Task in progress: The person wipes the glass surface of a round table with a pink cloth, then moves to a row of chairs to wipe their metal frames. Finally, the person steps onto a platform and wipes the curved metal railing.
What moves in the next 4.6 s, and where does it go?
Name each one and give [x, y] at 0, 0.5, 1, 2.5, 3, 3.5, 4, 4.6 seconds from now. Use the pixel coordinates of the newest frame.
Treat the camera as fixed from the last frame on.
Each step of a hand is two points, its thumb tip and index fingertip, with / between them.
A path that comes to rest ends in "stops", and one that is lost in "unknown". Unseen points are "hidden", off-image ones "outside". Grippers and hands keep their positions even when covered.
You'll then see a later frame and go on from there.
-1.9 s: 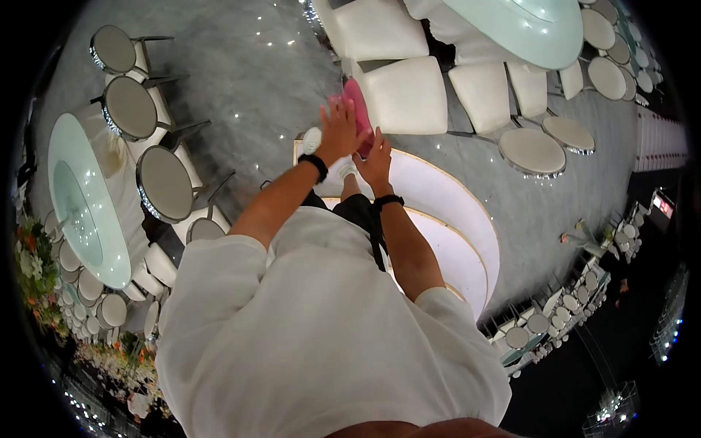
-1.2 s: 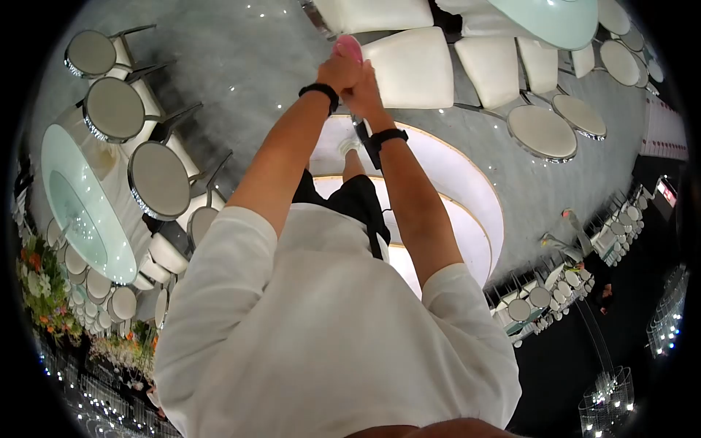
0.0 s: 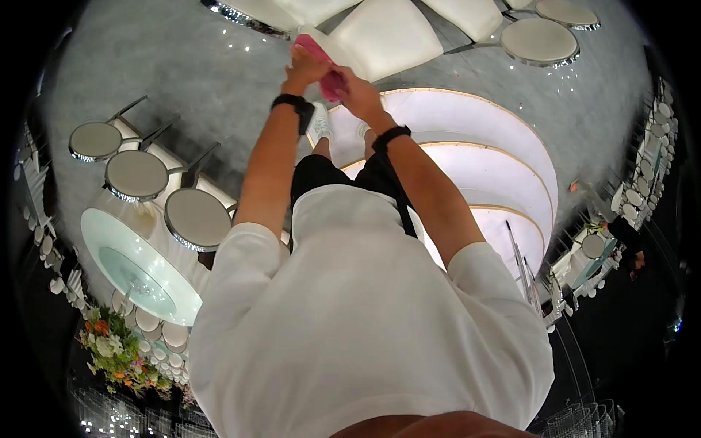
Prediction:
pink cloth: [323, 66] [329, 73] [333, 82] [343, 101] [321, 79] [354, 107] [333, 95] [333, 60]
left hand: [333, 60]/[296, 42] [348, 87]/[313, 60] [339, 103]/[323, 73] [352, 111]/[343, 102] [323, 75]/[311, 79] [350, 109]/[342, 106] [329, 91]/[320, 93] [354, 74]/[354, 65]
right hand: [335, 86]/[337, 71] [343, 101]/[353, 95] [345, 107]/[348, 95] [353, 112]/[349, 121] [337, 84]/[341, 72] [366, 110]/[368, 99] [352, 106]/[357, 94] [343, 103]/[353, 85]

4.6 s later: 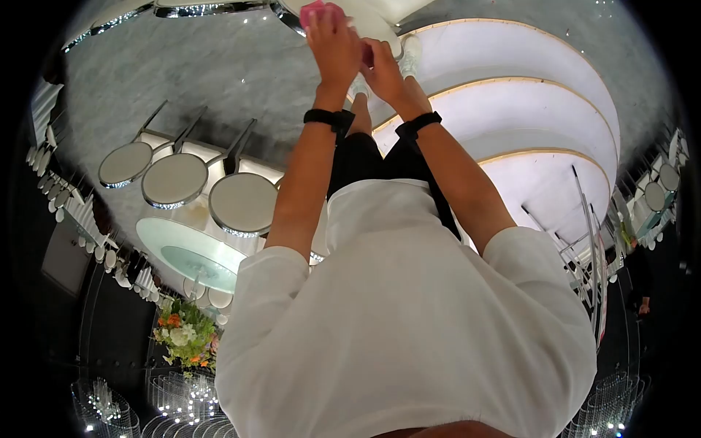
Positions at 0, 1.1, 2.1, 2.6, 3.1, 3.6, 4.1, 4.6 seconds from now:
pink cloth: [323, 15] [328, 9] outside [299, 19] [278, 0] [299, 25] [377, 71] [306, 207]
left hand: [355, 25]/[352, 13] [360, 22]/[366, 11] outside [330, 22]/[287, 13] [293, 0]/outside [333, 29]/[295, 27] [381, 93]/[364, 88] [309, 219]/[309, 215]
right hand: [357, 60]/[362, 37] [343, 47]/[351, 34] [291, 11]/[301, 1] [335, 44]/[333, 28] [294, 28]/[303, 13] [361, 54]/[360, 41] [402, 86]/[400, 73] [300, 207]/[293, 207]

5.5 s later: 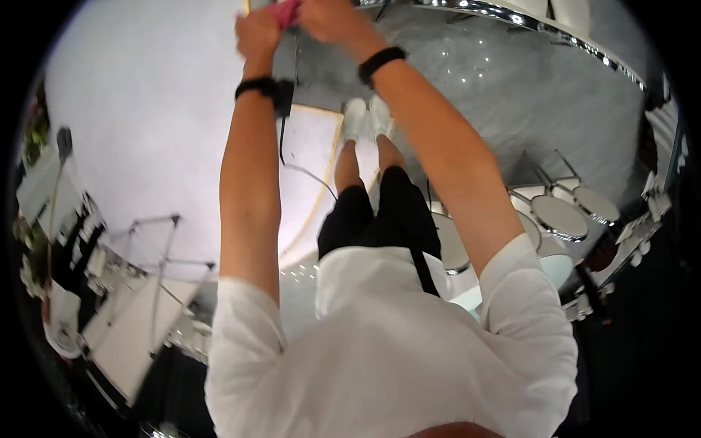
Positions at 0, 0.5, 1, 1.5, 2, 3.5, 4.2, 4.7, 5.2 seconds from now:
pink cloth: [285, 13] outside [331, 7] [317, 12] [386, 2] [325, 7] [246, 34] hidden hidden
left hand: [258, 16]/[243, 20] outside outside outside outside outside outside unknown
right hand: [305, 15]/[292, 10] outside [350, 1]/outside [341, 16]/outside [385, 18]/[381, 4] outside outside unknown

